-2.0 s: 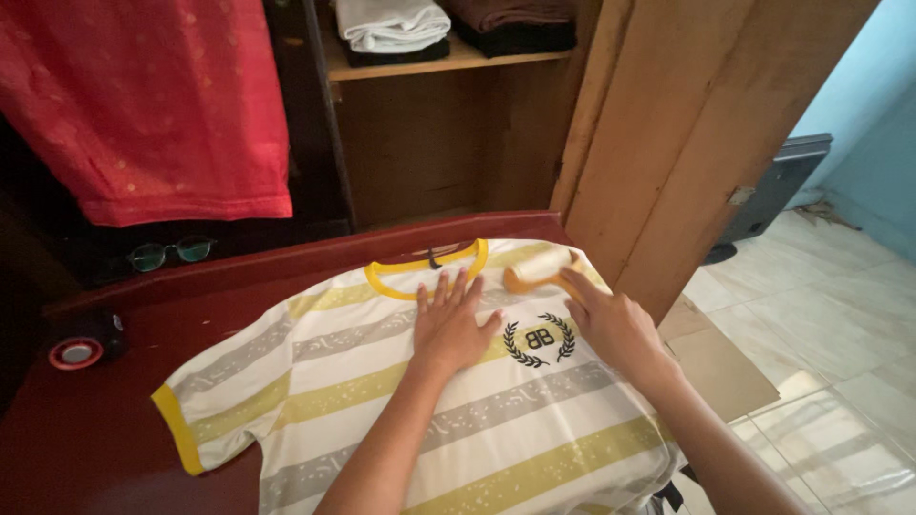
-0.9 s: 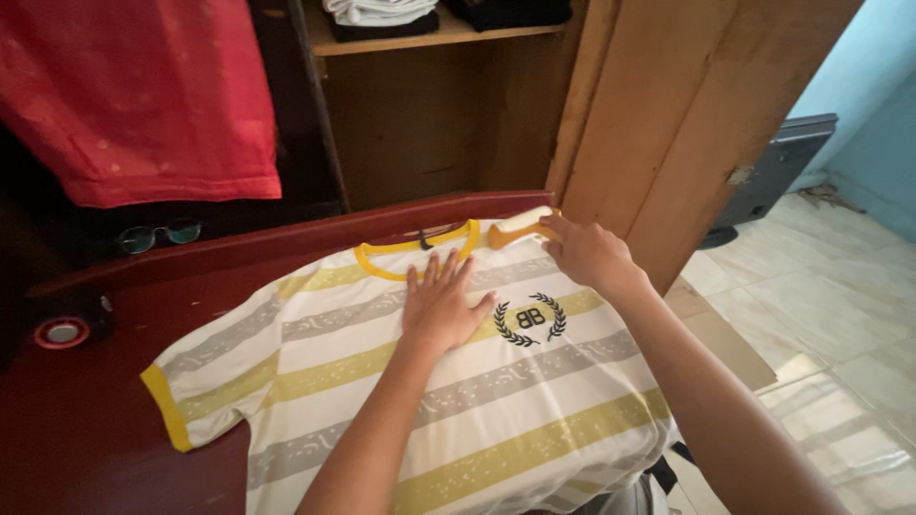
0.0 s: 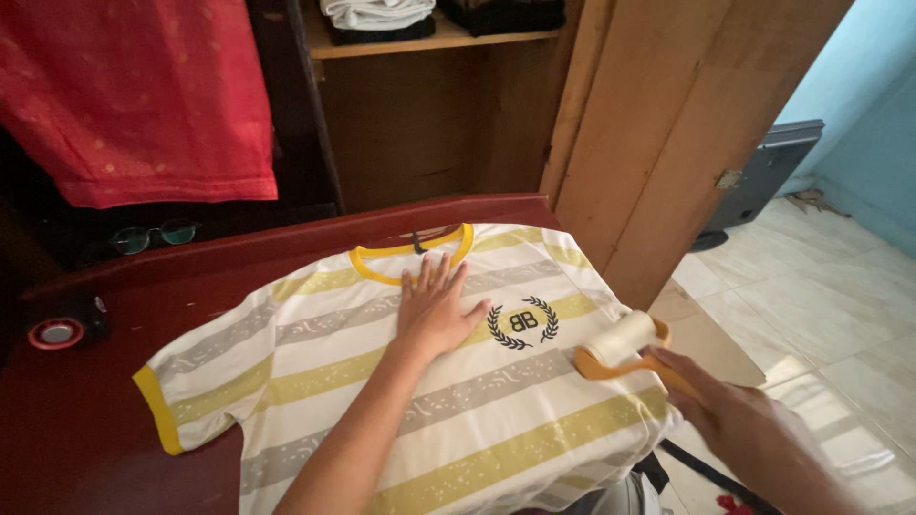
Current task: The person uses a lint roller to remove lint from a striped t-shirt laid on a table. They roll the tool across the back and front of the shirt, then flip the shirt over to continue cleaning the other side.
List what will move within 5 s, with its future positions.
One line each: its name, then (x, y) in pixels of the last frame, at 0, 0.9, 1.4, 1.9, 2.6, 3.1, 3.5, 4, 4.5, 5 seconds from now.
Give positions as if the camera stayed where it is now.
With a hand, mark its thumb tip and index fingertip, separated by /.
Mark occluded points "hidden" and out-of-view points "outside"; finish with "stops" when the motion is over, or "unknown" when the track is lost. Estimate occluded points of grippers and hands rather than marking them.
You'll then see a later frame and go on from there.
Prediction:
orange-handled lint roller: (625, 353) (501, 247) (515, 259) (610, 331) (551, 295) (478, 236) (512, 273) (606, 337) (538, 281) (489, 242)
left hand: (490, 303)/(462, 260) (410, 283)/(382, 250) (409, 284)/(381, 251) (412, 294)/(382, 263) (495, 371)/(469, 306) (491, 364)/(464, 304) (432, 354)/(412, 306) (339, 341)/(306, 302) (373, 312)/(333, 276) (369, 311)/(330, 275)
right hand: (675, 403)/(663, 354) (528, 282)/(522, 233) (545, 286)/(541, 244) (644, 361)/(625, 312) (591, 314)/(576, 282) (504, 252)/(499, 225) (544, 291)/(535, 258) (659, 371)/(636, 329) (577, 296)/(562, 265) (512, 257)/(506, 223)

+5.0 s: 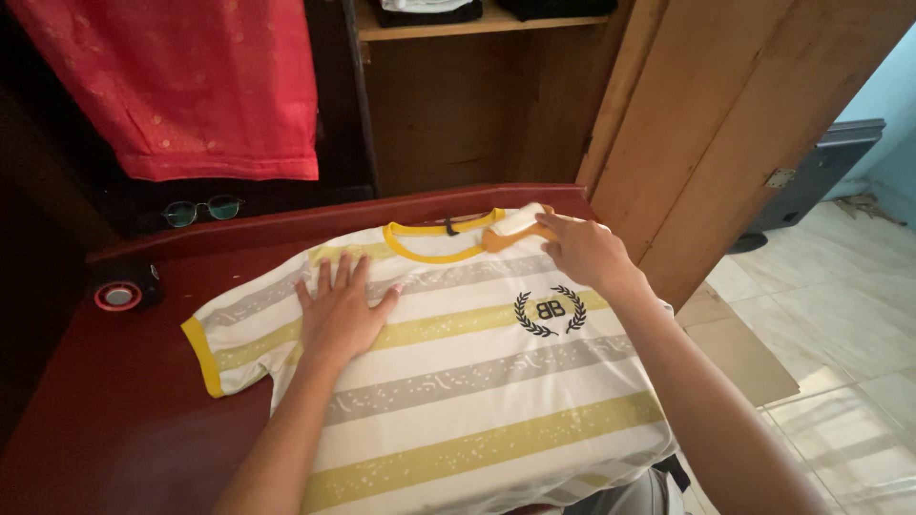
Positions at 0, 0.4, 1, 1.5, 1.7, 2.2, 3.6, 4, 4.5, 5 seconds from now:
orange-handled lint roller: (520, 229) (589, 289) (599, 296) (544, 214) (540, 211) (591, 276) (527, 239) (502, 220) (600, 306) (656, 349)
left hand: (397, 291)/(361, 254) (398, 290)/(364, 251) (493, 295)/(468, 253) (492, 294)/(465, 255) (493, 292)/(466, 254) (494, 294)/(467, 254) (490, 292)/(464, 253) (489, 291)/(462, 253) (490, 293)/(464, 252) (432, 284)/(400, 242)
right hand: (543, 245)/(538, 211) (622, 316)/(614, 275) (627, 321)/(626, 285) (562, 231)/(564, 206) (559, 233)/(563, 205) (619, 306)/(617, 271) (556, 248)/(545, 224) (521, 237)/(521, 208) (635, 328)/(631, 296) (702, 367)/(694, 339)

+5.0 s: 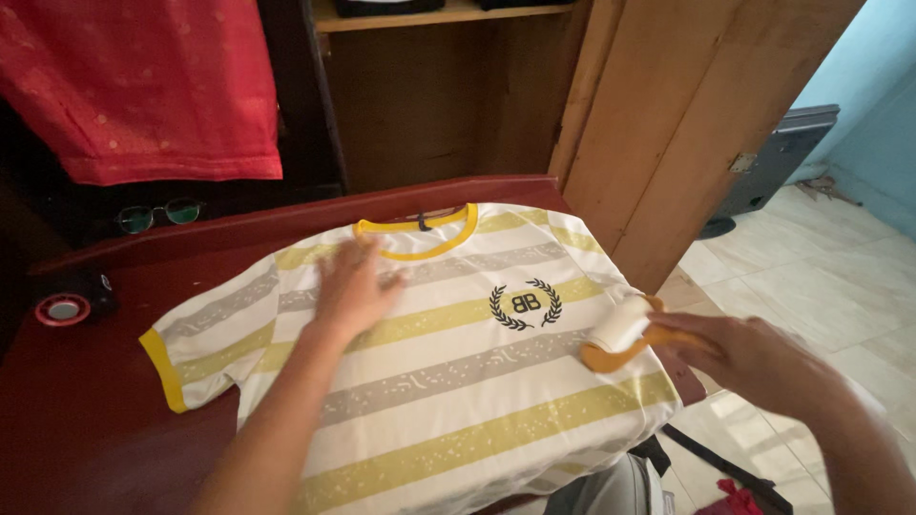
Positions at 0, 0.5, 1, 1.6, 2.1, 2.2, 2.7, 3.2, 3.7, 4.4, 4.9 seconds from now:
orange-handled lint roller: (628, 335) (506, 257) (433, 223) (507, 280) (636, 365) (640, 366) (530, 308) (393, 250) (379, 241) (498, 330) (426, 288)
left hand: (405, 281)/(370, 239) (390, 278)/(340, 239) (387, 279)/(342, 240) (382, 278)/(339, 237) (384, 278)/(342, 240) (385, 278)/(343, 240) (382, 278)/(338, 240) (342, 268)/(331, 247) (340, 273)/(326, 248) (353, 274)/(337, 249) (293, 291)/(278, 258)
right hand: (672, 350)/(664, 324) (533, 258)/(522, 236) (450, 230)/(448, 207) (538, 300)/(531, 266) (683, 384)/(664, 349) (695, 387)/(679, 357) (573, 320)/(557, 293) (418, 256)/(411, 233) (399, 259)/(401, 228) (530, 359)/(547, 345) (456, 297)/(466, 278)

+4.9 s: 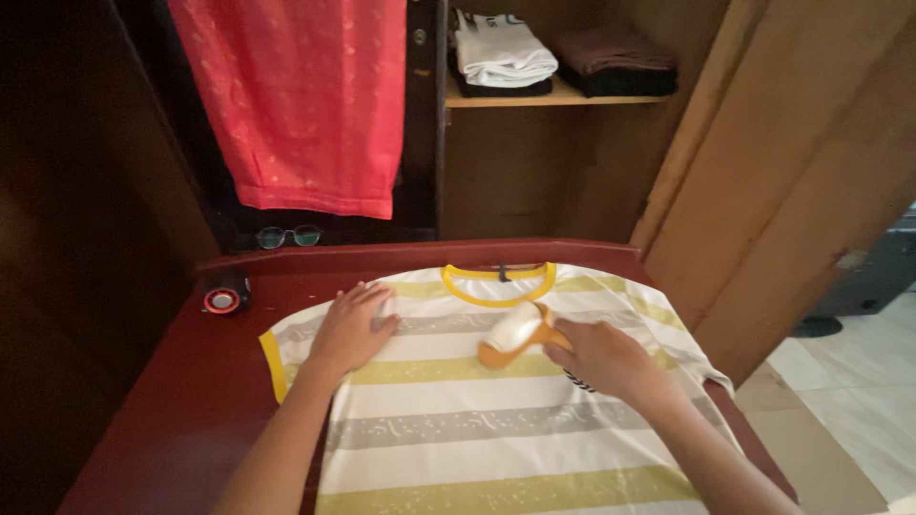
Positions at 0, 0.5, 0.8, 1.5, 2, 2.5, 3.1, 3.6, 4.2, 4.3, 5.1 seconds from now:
orange-handled lint roller: (518, 335) (438, 283) (438, 285) (480, 324) (432, 281) (501, 341) (559, 349) (504, 292) (626, 409) (658, 433) (643, 397)
left hand: (397, 320)/(388, 290) (389, 318)/(372, 285) (388, 317)/(372, 287) (387, 314)/(374, 285) (386, 314)/(370, 285) (387, 315)/(373, 285) (389, 313)/(373, 284) (418, 298)/(402, 273) (466, 318)/(459, 290) stops
right hand: (547, 348)/(555, 331) (452, 297)/(472, 295) (452, 303)/(475, 301) (502, 342)/(522, 337) (443, 295)/(466, 294) (527, 363)/(548, 357) (591, 373)/(610, 371) (518, 311)/(537, 311) (667, 449)/(677, 427) (692, 468)/(702, 442) (687, 423)/(697, 396)

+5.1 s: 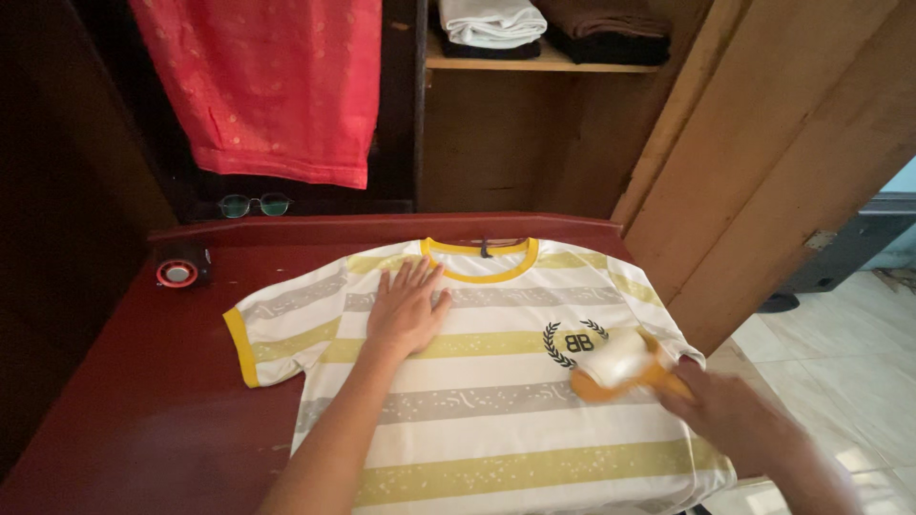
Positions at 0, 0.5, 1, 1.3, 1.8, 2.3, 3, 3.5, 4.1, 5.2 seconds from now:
orange-handled lint roller: (620, 369) (513, 268) (560, 322) (629, 396) (663, 427) (503, 320) (399, 258) (461, 316) (623, 452) (387, 280)
left hand: (448, 294)/(438, 263) (447, 294)/(436, 262) (448, 294)/(435, 261) (445, 294)/(434, 260) (381, 293)/(365, 261) (365, 301)/(348, 267) (342, 287)/(334, 264) (343, 290)/(335, 266) (346, 292)/(335, 264) (322, 292)/(322, 267)
right hand: (662, 394)/(672, 368) (536, 281)/(552, 281) (589, 358)/(606, 341) (668, 431)/(680, 411) (706, 448)/(708, 428) (536, 330)/(549, 324) (413, 273)/(436, 269) (483, 339)/(506, 336) (681, 457)/(703, 453) (403, 292)/(428, 292)

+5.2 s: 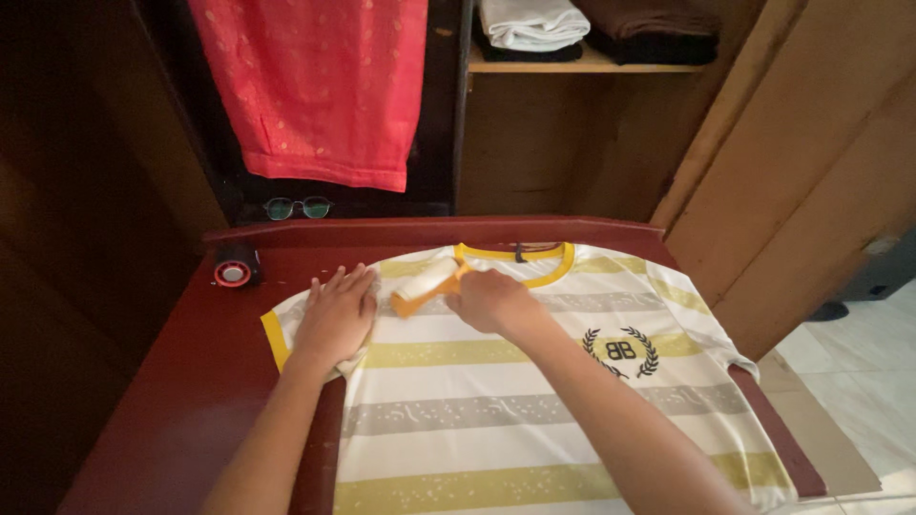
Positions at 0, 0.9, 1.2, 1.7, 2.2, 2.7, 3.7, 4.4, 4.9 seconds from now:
orange-handled lint roller: (432, 286) (465, 331) (542, 402) (627, 488) (497, 364) (386, 276) (420, 309) (367, 300) (481, 327)
left hand: (368, 297)/(367, 272) (360, 295)/(358, 269) (362, 296)/(359, 268) (357, 301)/(349, 289) (340, 330)/(333, 303) (325, 325)/(327, 298) (290, 325)/(300, 305) (288, 318)/(295, 304) (324, 322)/(330, 289)
right hand: (449, 298)/(472, 299) (487, 354)/(511, 347) (579, 446)/(596, 424) outside/(702, 486) (536, 389)/(538, 360) (412, 289)/(421, 266) (456, 304)/(452, 289) (407, 303)/(404, 284) (529, 331)/(521, 306)

